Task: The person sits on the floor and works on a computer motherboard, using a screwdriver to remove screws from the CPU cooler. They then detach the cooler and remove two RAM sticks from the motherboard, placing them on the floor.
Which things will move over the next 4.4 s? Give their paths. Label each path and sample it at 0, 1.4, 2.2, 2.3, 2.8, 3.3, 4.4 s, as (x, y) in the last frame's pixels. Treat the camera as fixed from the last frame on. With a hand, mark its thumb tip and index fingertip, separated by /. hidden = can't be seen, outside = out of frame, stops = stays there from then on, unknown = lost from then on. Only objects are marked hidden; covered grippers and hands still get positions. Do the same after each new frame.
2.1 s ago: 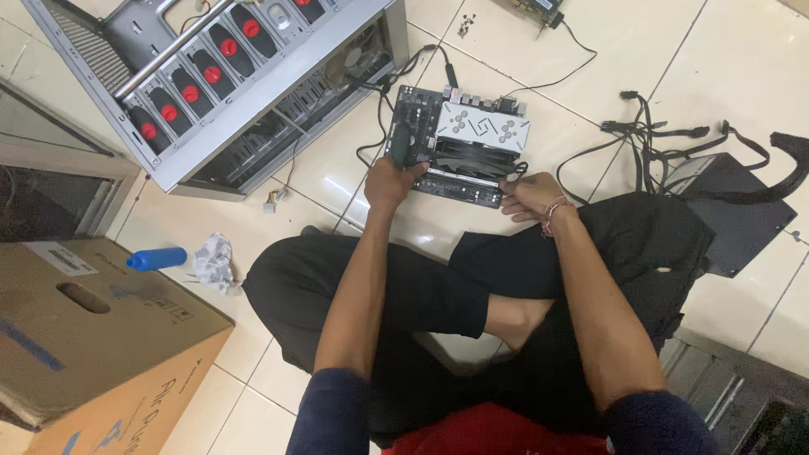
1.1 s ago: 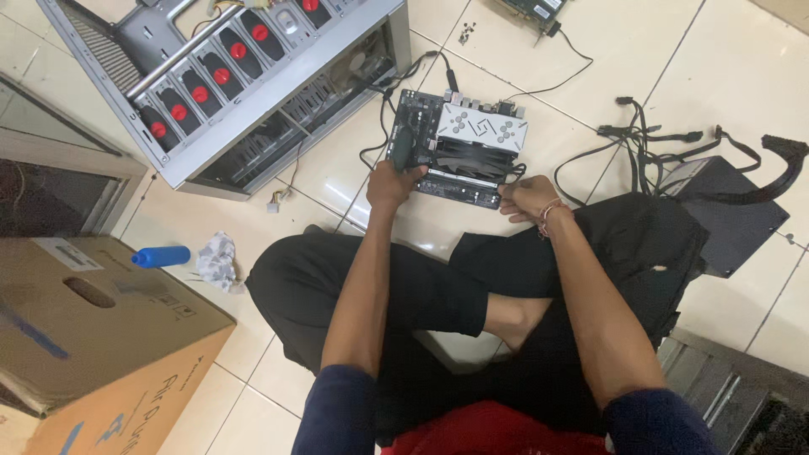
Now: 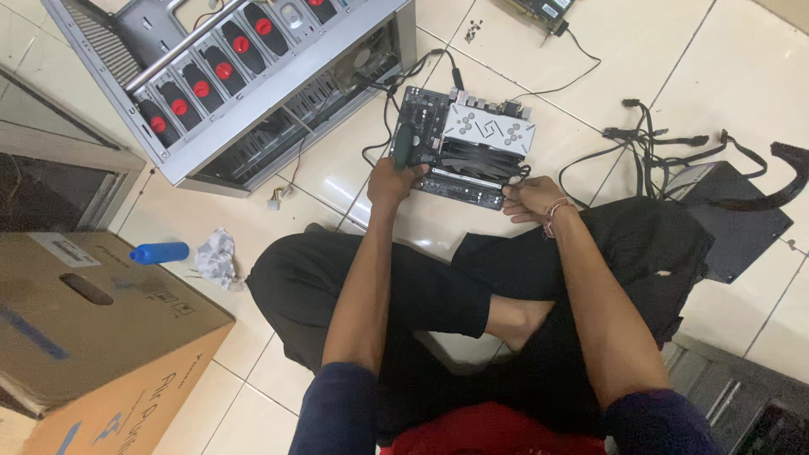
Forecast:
green-handled screwdriver: (401, 153) (405, 155) (406, 151) (404, 152) (404, 162) (394, 164) (398, 169)
black RAM stick: (464, 185) (465, 186) (464, 183) (465, 182) (476, 194) (469, 188) (469, 200)
left hand: (423, 170)/(414, 172) (425, 178)/(421, 177) (422, 173)/(415, 175) (423, 172)/(412, 176) (440, 185)/(418, 185) (431, 177)/(409, 178) (431, 187)/(416, 183)
right hand: (503, 193)/(509, 190) (506, 200)/(500, 192) (504, 198)/(500, 191) (507, 196)/(501, 188) (517, 186)/(514, 185) (511, 190)/(512, 185) (511, 200)/(509, 180)

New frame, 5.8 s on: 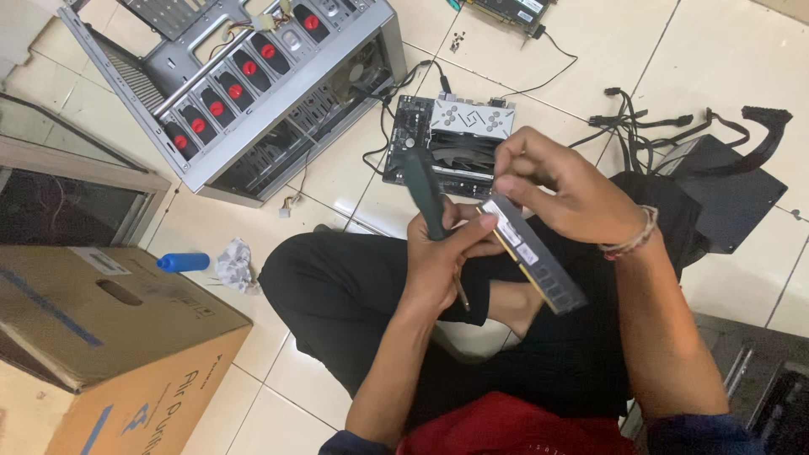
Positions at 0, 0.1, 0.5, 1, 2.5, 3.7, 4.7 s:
green-handled screwdriver: (431, 215) (421, 213) (404, 230) (408, 239) (569, 187) (706, 171) (552, 180)
black RAM stick: (532, 253) (528, 236) (530, 226) (545, 233) (682, 211) (712, 224) (717, 214)
left hand: (493, 219)/(452, 227) (480, 212)/(441, 224) (471, 221)/(432, 245) (485, 243)/(438, 257) (631, 205)/(585, 212) (755, 191)/(731, 193) (586, 191)/(573, 194)
right hand: (505, 183)/(495, 174) (517, 183)/(501, 182) (581, 225)/(574, 186) (602, 216)/(599, 182) (759, 222)/(764, 217) (757, 253)/(756, 247) (664, 194)/(666, 185)

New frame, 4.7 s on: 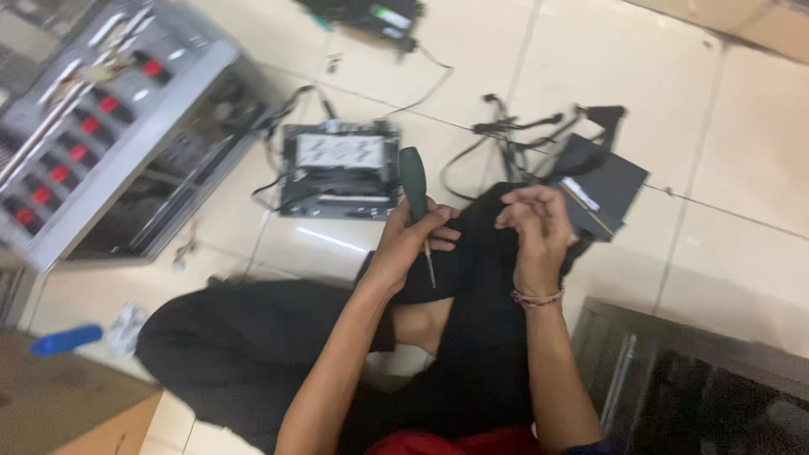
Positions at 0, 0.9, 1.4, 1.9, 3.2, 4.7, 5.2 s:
green-handled screwdriver: (417, 202) (289, 196) (291, 191) (293, 192) (281, 198) (284, 203) (285, 203)
left hand: (448, 210)/(441, 212) (311, 202)/(311, 203) (314, 199)/(310, 202) (310, 199)/(310, 201) (315, 205)/(305, 201) (325, 208)/(314, 214) (325, 209)/(313, 213)
right hand: (518, 203)/(521, 193) (396, 204)/(398, 197) (393, 205)/(388, 196) (391, 200)/(391, 195) (388, 201)/(390, 193) (396, 192)/(397, 190) (396, 192)/(396, 190)

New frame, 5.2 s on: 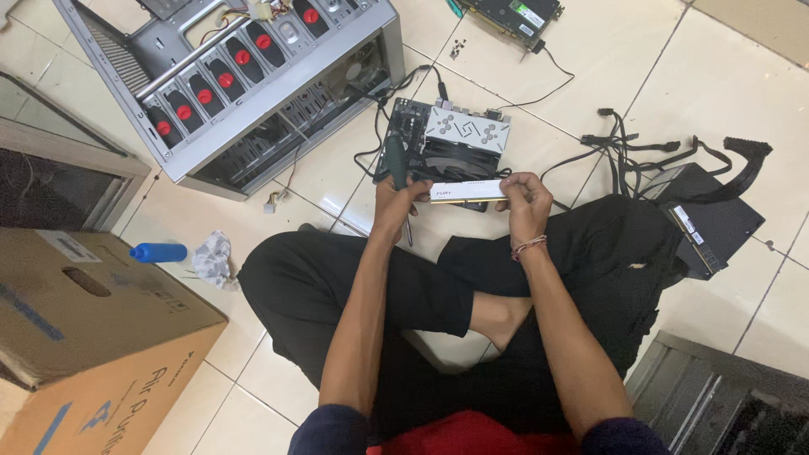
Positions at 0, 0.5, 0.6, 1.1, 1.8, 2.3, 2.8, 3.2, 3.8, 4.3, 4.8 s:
green-handled screwdriver: (397, 171) (394, 175) (394, 176) (401, 176) (409, 175) (412, 175) (477, 195) (607, 172) (777, 226) (750, 230) (758, 232)
white RAM stick: (468, 191) (459, 191) (454, 195) (457, 216) (466, 206) (463, 205) (533, 199) (654, 214) (716, 247) (713, 227) (713, 236)
left hand: (433, 184)/(419, 185) (430, 180)/(415, 186) (430, 181)/(414, 188) (442, 196)/(420, 188) (447, 190)/(425, 185) (447, 191)/(428, 189) (503, 221)/(486, 213) (613, 202)/(588, 192) (775, 253)/(742, 249) (735, 260)/(729, 255) (745, 259)/(738, 248)
right hand: (504, 184)/(503, 181) (484, 191)/(488, 184) (475, 194)/(477, 191) (460, 220)/(460, 206) (467, 199)/(462, 195) (463, 205)/(462, 196) (540, 205)/(536, 197) (677, 227)/(672, 209) (708, 254)/(714, 247) (714, 250)/(733, 250) (715, 250)/(731, 250)

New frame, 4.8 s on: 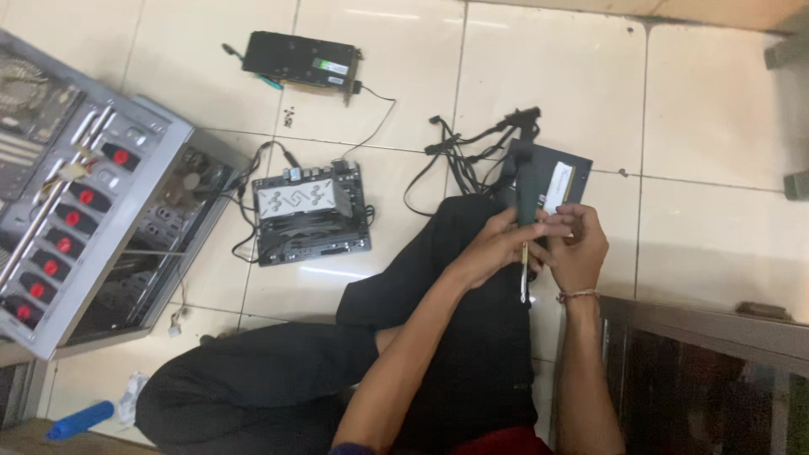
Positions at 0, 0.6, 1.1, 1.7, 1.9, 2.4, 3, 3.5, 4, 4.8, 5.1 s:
green-handled screwdriver: (527, 212) (308, 283) (318, 279) (319, 295) stops
motherboard with CPU cooler: (311, 215) (311, 215) (311, 215) (313, 216) (317, 221) (320, 236) (327, 232) (322, 234) (321, 237) (317, 237) (307, 225)
left hand: (547, 229)/(550, 215) (350, 274)/(354, 255) (348, 279)/(351, 260) (315, 270)/(297, 247) (317, 275)/(299, 250) (319, 282)/(312, 262) (310, 270)/(296, 267) (322, 276)/(304, 254) (301, 273)/(292, 244) (284, 254)/(291, 250) (271, 254)/(271, 244)
right hand: (548, 218)/(559, 212) (350, 250)/(342, 232) (349, 272)/(347, 255) (364, 251)/(368, 233) (369, 249)/(369, 231) (368, 247)/(373, 221) (384, 232)/(383, 215) (379, 226)/(377, 201) (380, 237)/(374, 240) (372, 228)/(361, 215) (367, 240)/(361, 234)

